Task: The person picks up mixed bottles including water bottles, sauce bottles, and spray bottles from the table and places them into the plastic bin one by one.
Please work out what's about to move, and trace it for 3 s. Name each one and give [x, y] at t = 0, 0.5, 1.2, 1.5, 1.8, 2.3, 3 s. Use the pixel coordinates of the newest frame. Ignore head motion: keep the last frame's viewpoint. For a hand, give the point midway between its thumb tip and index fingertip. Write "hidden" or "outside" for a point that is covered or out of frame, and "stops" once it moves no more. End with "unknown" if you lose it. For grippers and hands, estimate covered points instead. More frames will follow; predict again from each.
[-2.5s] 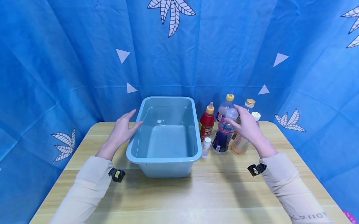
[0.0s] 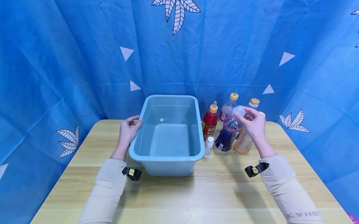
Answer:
blue sports drink bottle: [229, 132] [231, 130] [231, 124] [230, 118] [228, 111] [217, 102] [196, 94]
right hand: [237, 111] [239, 108] [240, 98] [238, 91] [236, 82] [224, 69] [198, 61]

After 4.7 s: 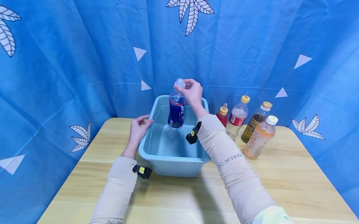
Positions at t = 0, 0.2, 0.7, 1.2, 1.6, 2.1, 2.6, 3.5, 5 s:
blue sports drink bottle: [177, 106] [176, 108] [174, 112] [172, 116] stops
right hand: [177, 84] [175, 87] [172, 92] [170, 96] [170, 97] [169, 96] [170, 93] [177, 89] [209, 114]

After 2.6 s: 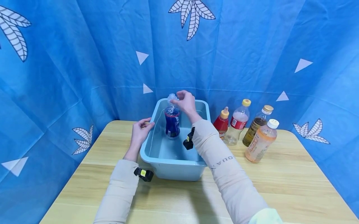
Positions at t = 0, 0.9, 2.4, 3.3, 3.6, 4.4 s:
right hand: [172, 96] [179, 92] [211, 117] [221, 135] [221, 138] [219, 143]

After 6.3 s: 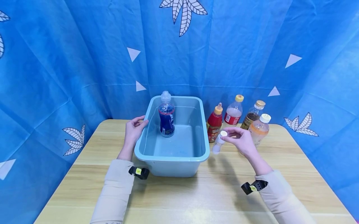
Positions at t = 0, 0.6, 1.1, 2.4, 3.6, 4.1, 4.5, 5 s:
small clear bottle with white cap: [220, 142] [222, 137] [219, 130] [195, 114] [171, 114] [168, 118] [166, 122] [163, 125]
right hand: [222, 133] [224, 127] [220, 118] [193, 99] [168, 101] [164, 107] [161, 112] [158, 114]

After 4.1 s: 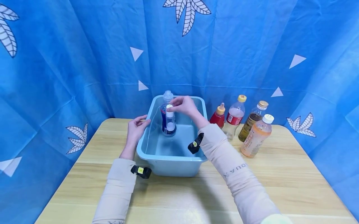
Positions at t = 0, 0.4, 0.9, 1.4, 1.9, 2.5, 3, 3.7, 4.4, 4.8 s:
small clear bottle with white cap: [171, 118] [168, 122] [165, 125] [164, 129] [164, 133] stops
right hand: [166, 107] [164, 112] [160, 114] [159, 120] [160, 123] [162, 126] [162, 127] [161, 125] [159, 118] [159, 111]

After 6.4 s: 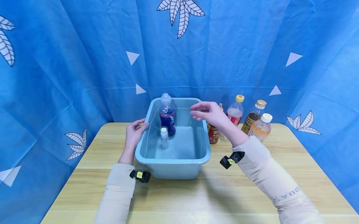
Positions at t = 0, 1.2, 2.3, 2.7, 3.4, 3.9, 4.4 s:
right hand: [189, 111] [224, 120] [265, 116] [270, 115] [264, 116] stops

